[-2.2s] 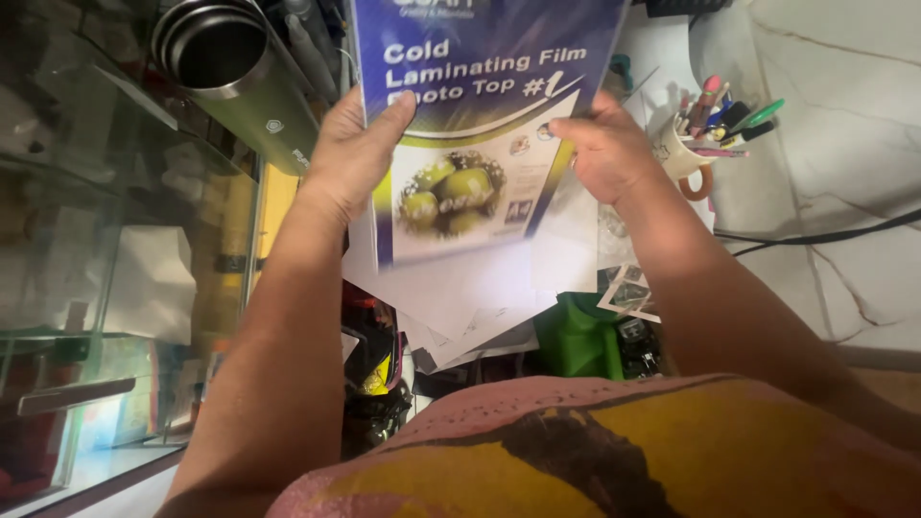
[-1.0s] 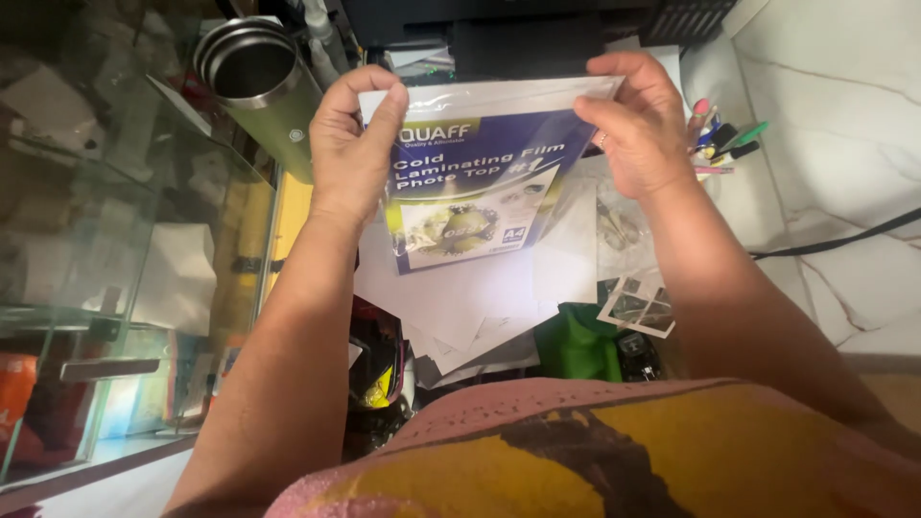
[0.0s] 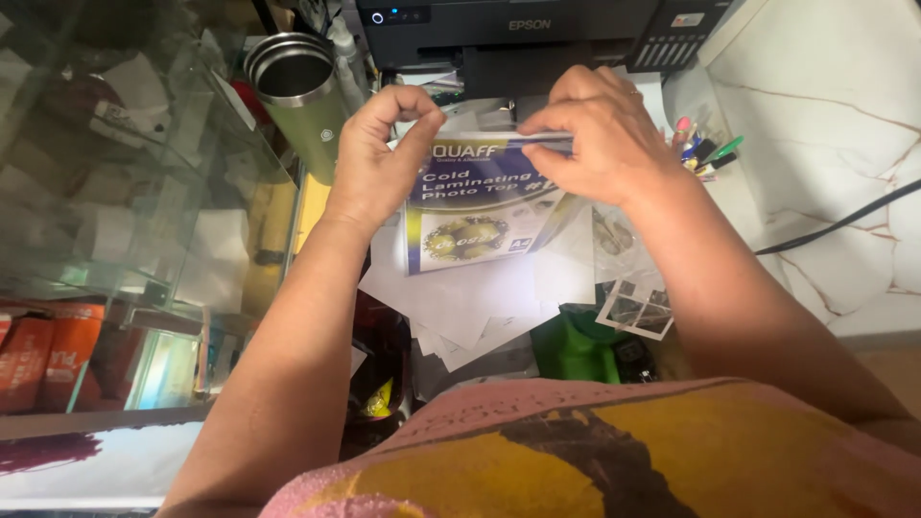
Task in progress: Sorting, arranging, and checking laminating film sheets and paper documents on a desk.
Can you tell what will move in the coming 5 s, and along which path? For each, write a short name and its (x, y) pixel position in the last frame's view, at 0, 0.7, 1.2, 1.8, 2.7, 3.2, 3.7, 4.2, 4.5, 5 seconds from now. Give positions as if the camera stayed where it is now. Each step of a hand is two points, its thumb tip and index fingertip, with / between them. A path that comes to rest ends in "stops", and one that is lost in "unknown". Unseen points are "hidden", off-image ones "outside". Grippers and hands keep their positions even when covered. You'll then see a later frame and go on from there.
blue QUAFF laminating film pack: (482, 204) (480, 211) (488, 215) (486, 228) (486, 108) (506, 128) (464, 30) outside outside hidden
left hand: (437, 118)/(432, 116) (414, 119)/(412, 117) (425, 133)/(411, 114) (413, 165)/(445, 151) (433, 87)/(436, 83) (410, 146)/(412, 123) (383, 73)/(382, 49) (430, 7)/(447, 1) outside (421, 259)/(396, 247)
right hand: (531, 155)/(529, 131) (585, 127)/(587, 122) (594, 133)/(588, 121) (559, 172)/(564, 160) (624, 117)/(629, 131) (624, 146)/(611, 122) (676, 15)/(635, 12) (548, 114)/(524, 113) (540, 184)/(524, 183) (502, 237)/(498, 212)

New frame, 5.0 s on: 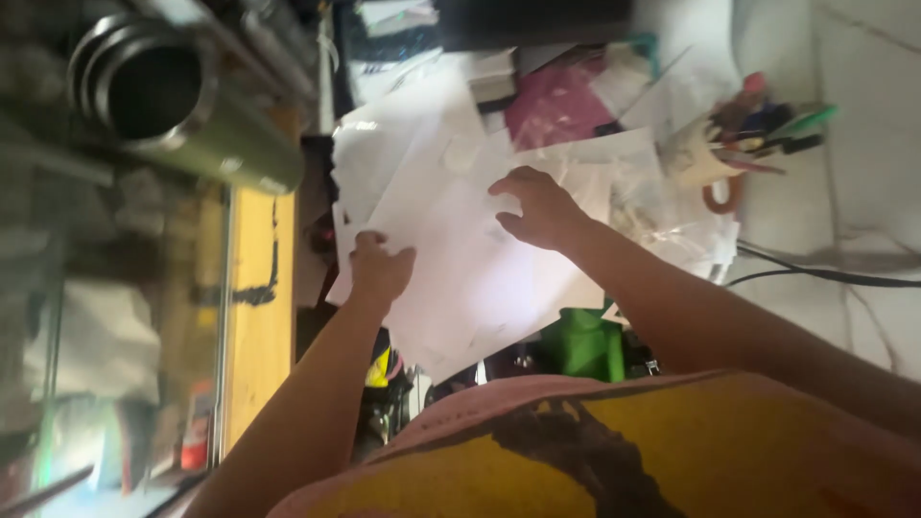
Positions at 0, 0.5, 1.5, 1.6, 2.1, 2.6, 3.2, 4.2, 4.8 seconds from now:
white sheet with a grid of square cutouts: (446, 237) (434, 252) (420, 238) (424, 227) (517, 182) (561, 175) (483, 199) (572, 177) (562, 184)
small white sheet with a strip of cutouts: hidden hidden hidden hidden (399, 233) (435, 216) (469, 206) (552, 196) (539, 197)
small plain white sheet: hidden hidden hidden hidden hidden hidden hidden (449, 258) (418, 291)
left hand: (416, 245)/(388, 232) (394, 277)/(313, 279) (346, 264)/(334, 269) (356, 271)/(339, 259) (372, 252)/(368, 266) (357, 170)/(355, 158) (433, 196)/(387, 186) (414, 284)/(358, 252) (365, 282)/(354, 256)
right hand: (503, 218)/(497, 190) (528, 254)/(527, 208) (458, 270)/(495, 299) (477, 264)/(485, 279) (596, 204)/(592, 182) (619, 197)/(611, 180) (565, 217)/(553, 198) (609, 226)/(614, 201) (598, 227)/(604, 203)

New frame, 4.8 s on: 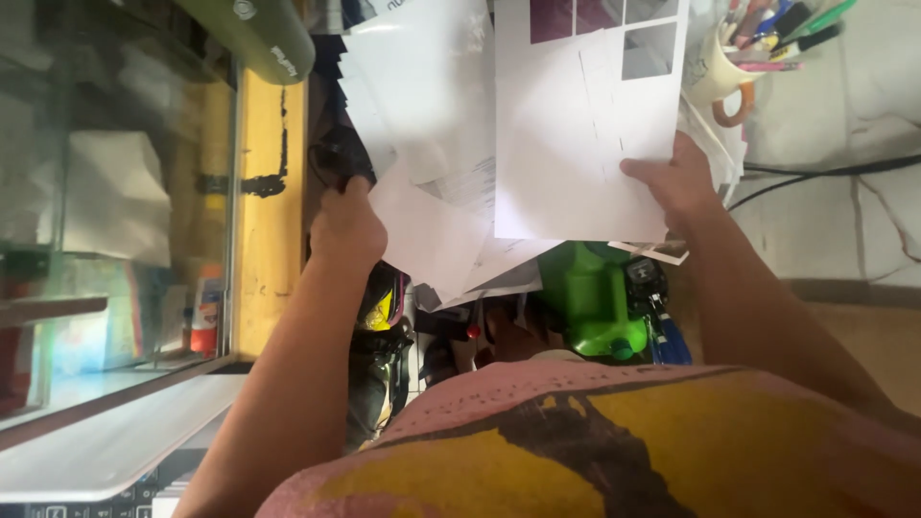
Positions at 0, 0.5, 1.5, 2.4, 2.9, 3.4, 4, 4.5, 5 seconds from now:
white sheet with a grid of square cutouts: (587, 115) (570, 125) (519, 131) (629, 89) (565, 85) (561, 112) (603, 117) (612, 114) (657, 103)
small white sheet with a strip of cutouts: (561, 129) (555, 125) (534, 139) (617, 104) hidden hidden hidden hidden hidden
small plain white sheet: (424, 230) (463, 190) (501, 159) (598, 118) hidden hidden hidden hidden hidden
glossy off-white laminating sheet: (424, 94) (424, 94) (424, 94) (437, 73) (498, 154) (487, 168) (520, 153) (521, 153) (558, 131)
document printed with a table: (482, 216) (482, 216) (482, 216) (482, 216) (482, 216) (482, 216) (427, 191) (436, 178) (440, 173)
left hand: (368, 218)/(357, 189) (407, 116)/(401, 99) (415, 143)/(391, 137) (345, 154)/(334, 120) (437, 212)/(418, 185) (397, 220)/(343, 206) (394, 189)/(350, 161) (382, 168)/(352, 136) (363, 112)/(356, 84)
right hand: (625, 165)/(634, 137) (598, 172)/(594, 140) (576, 179)/(573, 148) (658, 160)/(665, 131) (585, 177)/(579, 156) (567, 188)/(566, 166) (600, 185)/(597, 159) (606, 185)/(600, 159) (635, 172)/(638, 147)

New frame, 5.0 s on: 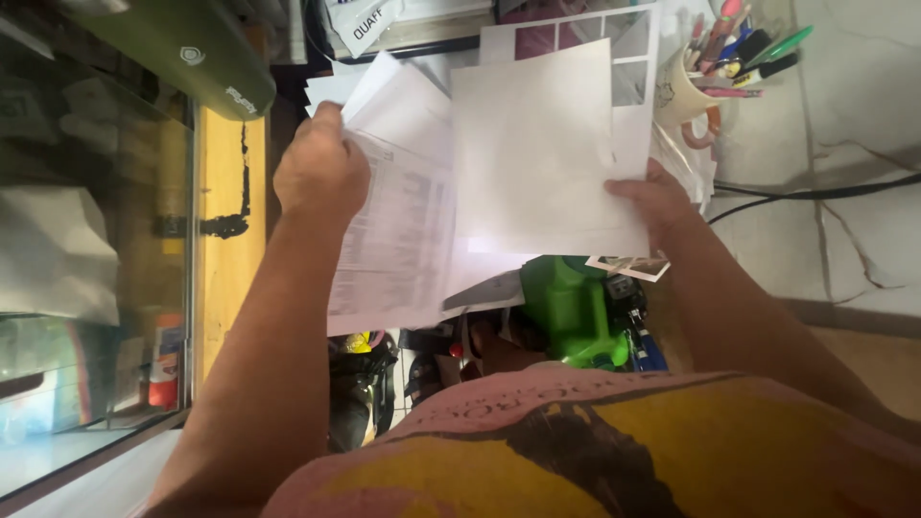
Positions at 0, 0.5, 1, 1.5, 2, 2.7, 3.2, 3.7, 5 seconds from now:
white sheet with a grid of square cutouts: (626, 122) (624, 127) (537, 124) (577, 121) (518, 116) (528, 26) (554, 46) (553, 46) (588, 60)
glossy off-white laminating sheet: (532, 151) (551, 162) hidden hidden hidden hidden hidden hidden hidden
document printed with a table: (403, 216) (424, 247) (465, 213) (495, 182) (451, 191) (512, 159) (551, 168) (544, 167) (586, 173)
stack of white paper sheets: (372, 104) (372, 104) (372, 104) (372, 104) (372, 104) (386, 148) (411, 157) (403, 158) (414, 157)
left hand: (342, 138)/(334, 111) (475, 188)/(472, 178) (556, 229)/(580, 217) (384, 213)/(370, 212) (405, 195)/(387, 176) (375, 202)/(351, 181) (397, 211)/(368, 203) (398, 211)/(369, 196) (371, 180)/(361, 130)
right hand: (610, 187)/(611, 163) (635, 192)/(628, 169) (563, 210)/(549, 190) (569, 188)/(561, 169) (519, 172)/(512, 156) (562, 185)/(562, 169) (602, 189)/(603, 161) (597, 192)/(594, 168) (612, 192)/(659, 142)

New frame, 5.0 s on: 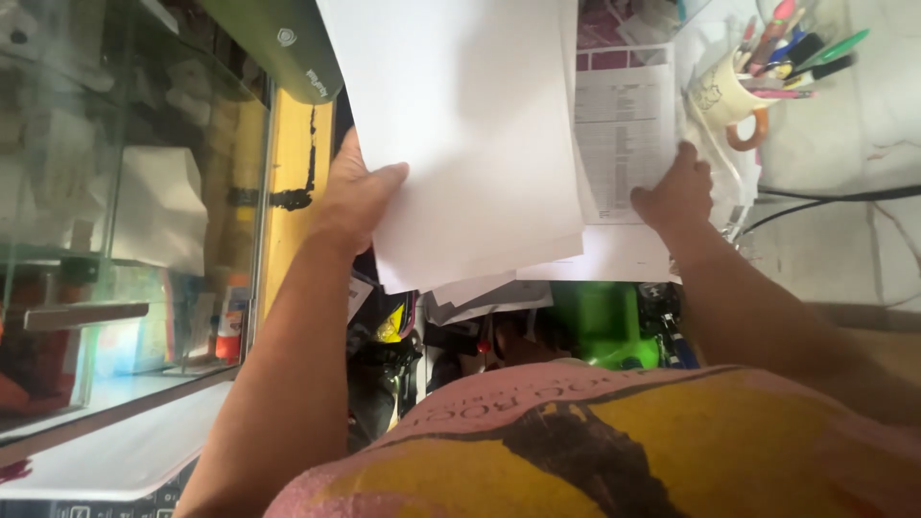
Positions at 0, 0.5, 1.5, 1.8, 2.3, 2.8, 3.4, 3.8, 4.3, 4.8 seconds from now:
document printed with a table: (612, 173) (594, 205) stops
stack of white paper sheets: (460, 129) (565, 67) (566, 54) (574, 45) (575, 27) (586, 23) (584, 27) (579, 32) (579, 29) (579, 39)
left hand: (401, 169)/(395, 121) (459, 127)/(463, 99) (478, 81)/(448, 38) outside/(447, 12) outside/(448, 10) (446, 34)/(418, 2) (449, 52)/(437, 5) (470, 69)/(471, 39) (467, 43)/(453, 19) (455, 63)/(460, 51)
right hand: (636, 193)/(687, 145) (602, 111)/(607, 86) (603, 101)/(623, 61) (626, 66)/(644, 29) outside (700, 7)/outside (701, 7)/(685, 7) (696, 12)/(682, 15) (676, 28)/(673, 3) outside/(675, 12)

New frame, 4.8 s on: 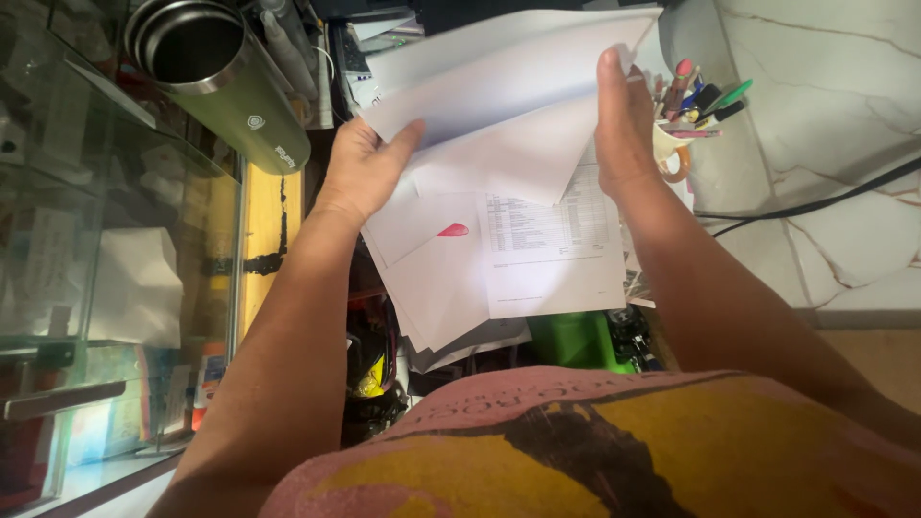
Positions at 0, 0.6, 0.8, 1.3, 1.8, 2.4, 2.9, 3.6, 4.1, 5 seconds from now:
stack of white paper sheets: (507, 104) (504, 110) (497, 114) (486, 183) (427, 213) (440, 220) (443, 208) (413, 142) (411, 160) (392, 116)
white sheet printed with a letter: hidden hidden hidden hidden (570, 90) (570, 118) (575, 196) (604, 36) (568, 89) (600, 170)
blank white paper sheet: hidden hidden hidden (527, 205) (567, 212) (575, 227) (576, 231) (579, 241) stops
blank white paper sheet: hidden hidden hidden hidden (478, 321) (463, 321) (463, 306) stops
left hand: (417, 124)/(421, 113) (423, 128)/(421, 115) (422, 116)/(421, 108) (412, 158)/(408, 146) (401, 185)/(393, 178) (397, 188)/(388, 177) (400, 171)/(395, 159) (357, 129)/(352, 111) (357, 135)/(352, 119) (324, 94)/(319, 71)
right hand: (611, 60)/(597, 73) (567, 114)/(594, 80) (572, 112)/(579, 88) (579, 153)/(577, 151) (624, 159)/(619, 147) (632, 176)/(644, 157) (641, 125)/(639, 132) outside/(740, 11) outside (703, 146)/(725, 133)

